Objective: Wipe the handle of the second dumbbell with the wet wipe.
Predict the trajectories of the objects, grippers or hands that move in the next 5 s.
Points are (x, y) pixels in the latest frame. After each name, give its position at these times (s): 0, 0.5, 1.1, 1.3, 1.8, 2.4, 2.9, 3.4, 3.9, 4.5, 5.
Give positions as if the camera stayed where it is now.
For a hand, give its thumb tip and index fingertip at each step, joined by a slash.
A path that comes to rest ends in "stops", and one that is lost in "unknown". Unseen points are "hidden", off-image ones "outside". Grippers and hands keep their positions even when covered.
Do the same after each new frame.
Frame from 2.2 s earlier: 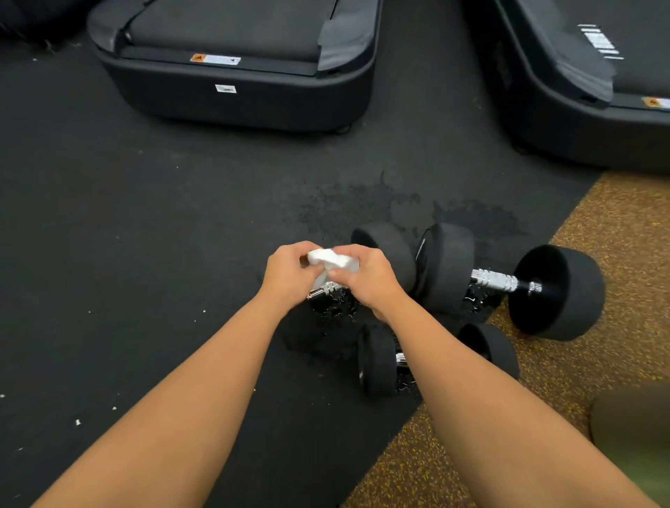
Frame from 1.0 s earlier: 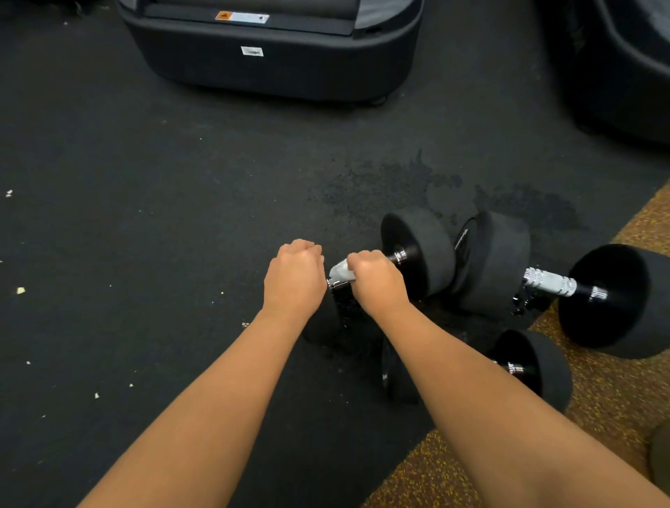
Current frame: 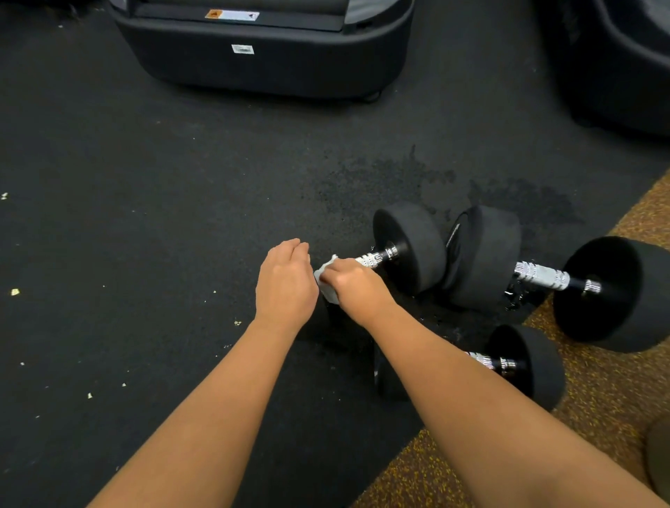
white wet wipe: (327, 279) (336, 272) (340, 268) (325, 273) (346, 266) (354, 264) (333, 265) (332, 263) (391, 246) (366, 252) (367, 258)
right hand: (340, 289)/(329, 281) (354, 288)/(345, 284) (356, 288)/(346, 282) (339, 290)/(333, 280) (357, 287)/(350, 282) (373, 276)/(361, 270) (343, 266)/(336, 256) (341, 268)/(333, 256) (365, 263)/(361, 254) (374, 285)/(371, 268) (378, 284)/(368, 269)

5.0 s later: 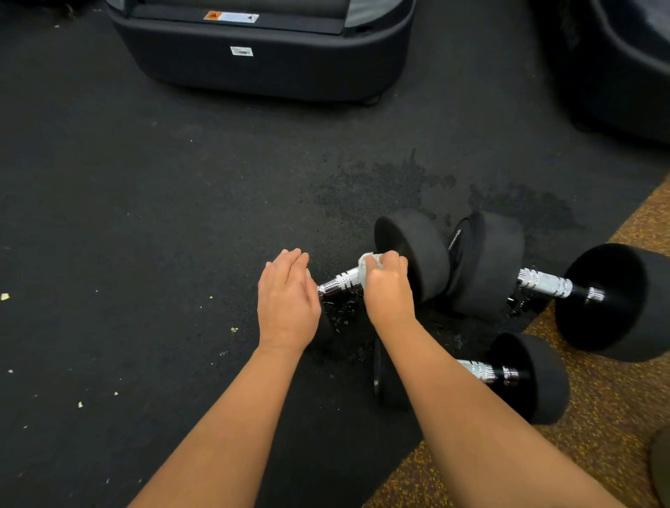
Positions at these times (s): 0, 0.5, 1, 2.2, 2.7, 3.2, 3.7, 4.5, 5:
white wet wipe: (366, 264) (360, 268) (373, 269) (359, 284) (355, 285) (364, 260) (352, 270) (326, 286) (338, 288)
left hand: (302, 272)/(301, 258) (303, 273)/(301, 259) (303, 272)/(302, 260) (303, 273)/(302, 260) (304, 274)/(302, 260) (303, 274)/(302, 260) (304, 275)/(303, 260) (306, 278)/(303, 262) (312, 277)/(310, 270)
right hand: (377, 291)/(368, 275) (368, 300)/(365, 279) (373, 281)/(386, 266) (361, 292)/(360, 271) (354, 288)/(356, 275) (372, 271)/(367, 264) (361, 267)/(360, 258) (328, 286)/(318, 276) (349, 304)/(340, 293)

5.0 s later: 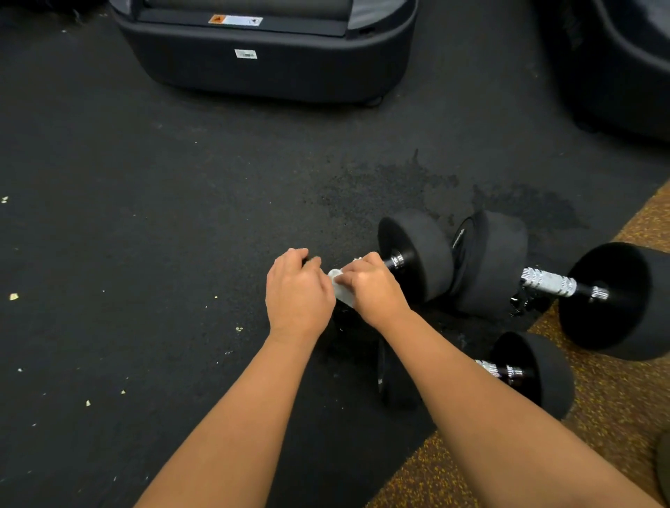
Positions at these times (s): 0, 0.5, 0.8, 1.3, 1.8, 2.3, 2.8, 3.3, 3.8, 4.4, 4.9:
white wet wipe: (341, 287) hidden hidden hidden hidden (367, 268) (370, 268) (385, 262) (387, 259) (368, 264) (391, 256)
left hand: (316, 277)/(315, 270) (354, 281)/(354, 252) (347, 281)/(349, 267) (347, 282)/(354, 277) (341, 273)/(344, 270) (354, 269)/(356, 266) (351, 264)/(351, 267) (373, 257)/(378, 252) (381, 253)/(381, 262) (360, 261)/(365, 267) (388, 254)/(390, 258)
right hand: (353, 304)/(344, 292) (359, 273)/(362, 235) (396, 269)/(379, 254) (418, 273)/(411, 238) (417, 266)/(414, 232) (415, 259)/(412, 230) (414, 248)/(412, 225) stops

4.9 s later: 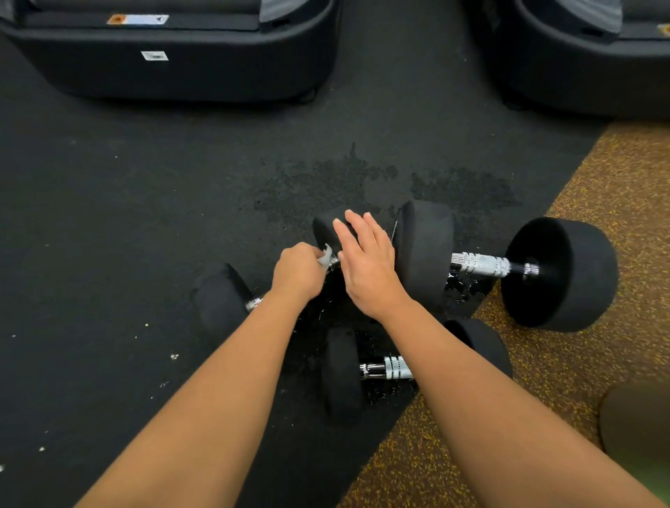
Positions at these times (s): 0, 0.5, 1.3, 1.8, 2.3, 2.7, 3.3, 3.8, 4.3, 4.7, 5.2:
white wet wipe: (326, 258) (325, 271) (321, 275) (303, 283) (301, 286) (300, 288) (279, 294) (290, 282) (297, 279) (312, 266) (327, 268)
left hand: (321, 257)/(326, 260) (308, 278)/(317, 270) (305, 287)/(308, 279) (280, 295)/(284, 284) (273, 300)/(283, 292) (280, 288)/(280, 279) (279, 287)/(277, 278) (278, 273)/(285, 285) (294, 274)/(303, 281) (309, 262)/(322, 265) (312, 277)/(323, 256)

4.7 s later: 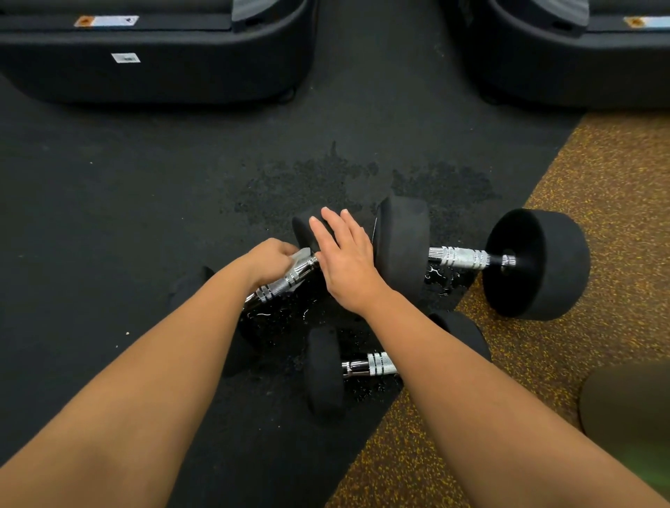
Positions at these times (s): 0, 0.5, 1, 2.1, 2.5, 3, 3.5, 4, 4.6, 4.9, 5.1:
white wet wipe: (293, 266) (308, 268) (307, 268) (303, 279) (302, 283) (298, 280) (295, 277) (286, 274) (306, 268) (310, 269) (301, 278)
left hand: (289, 263)/(303, 265) (293, 277)/(304, 256) (311, 288)/(311, 274) (305, 288)/(306, 281) (281, 285)/(286, 276) (254, 292)/(258, 279) (287, 269)/(289, 267) (276, 255)/(277, 261) (304, 258)/(305, 260) (308, 276)/(304, 270) (297, 281)/(294, 277)

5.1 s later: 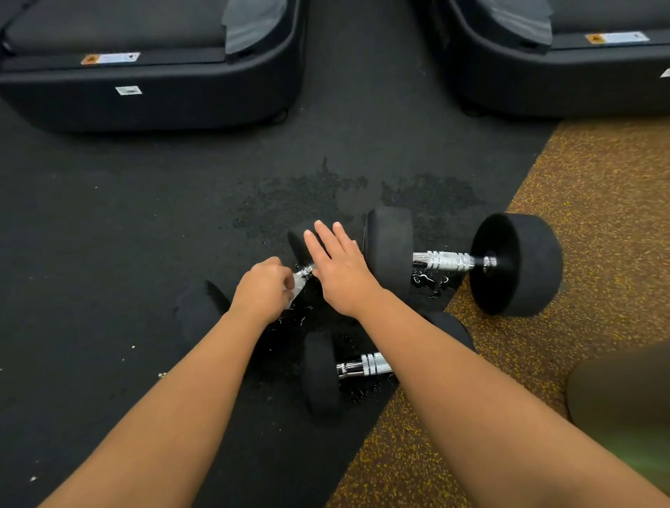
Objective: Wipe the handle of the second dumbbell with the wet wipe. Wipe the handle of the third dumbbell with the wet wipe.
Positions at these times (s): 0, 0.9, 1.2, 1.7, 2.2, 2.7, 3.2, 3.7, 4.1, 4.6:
white wet wipe: (296, 286) (298, 266) (347, 259) (415, 238) (433, 229) (450, 229) (448, 226) (446, 228) (444, 240) (420, 255)
left hand: (292, 289)/(290, 285) (296, 246)/(297, 248) (347, 230)/(358, 237) (415, 205)/(423, 217) (433, 215)/(435, 211) (447, 203)/(443, 210) (441, 222)/(440, 198) (398, 226)/(403, 218) (398, 241)/(396, 227) (393, 242)/(398, 226)
right hand: (318, 268)/(311, 228) (337, 272)/(327, 234) (355, 243)/(361, 217) (422, 218)/(431, 226) (443, 220)/(451, 200) (454, 205)/(456, 198) (459, 210)/(468, 194) (456, 234)/(468, 216) (461, 243)/(460, 238) (433, 265)/(422, 264)

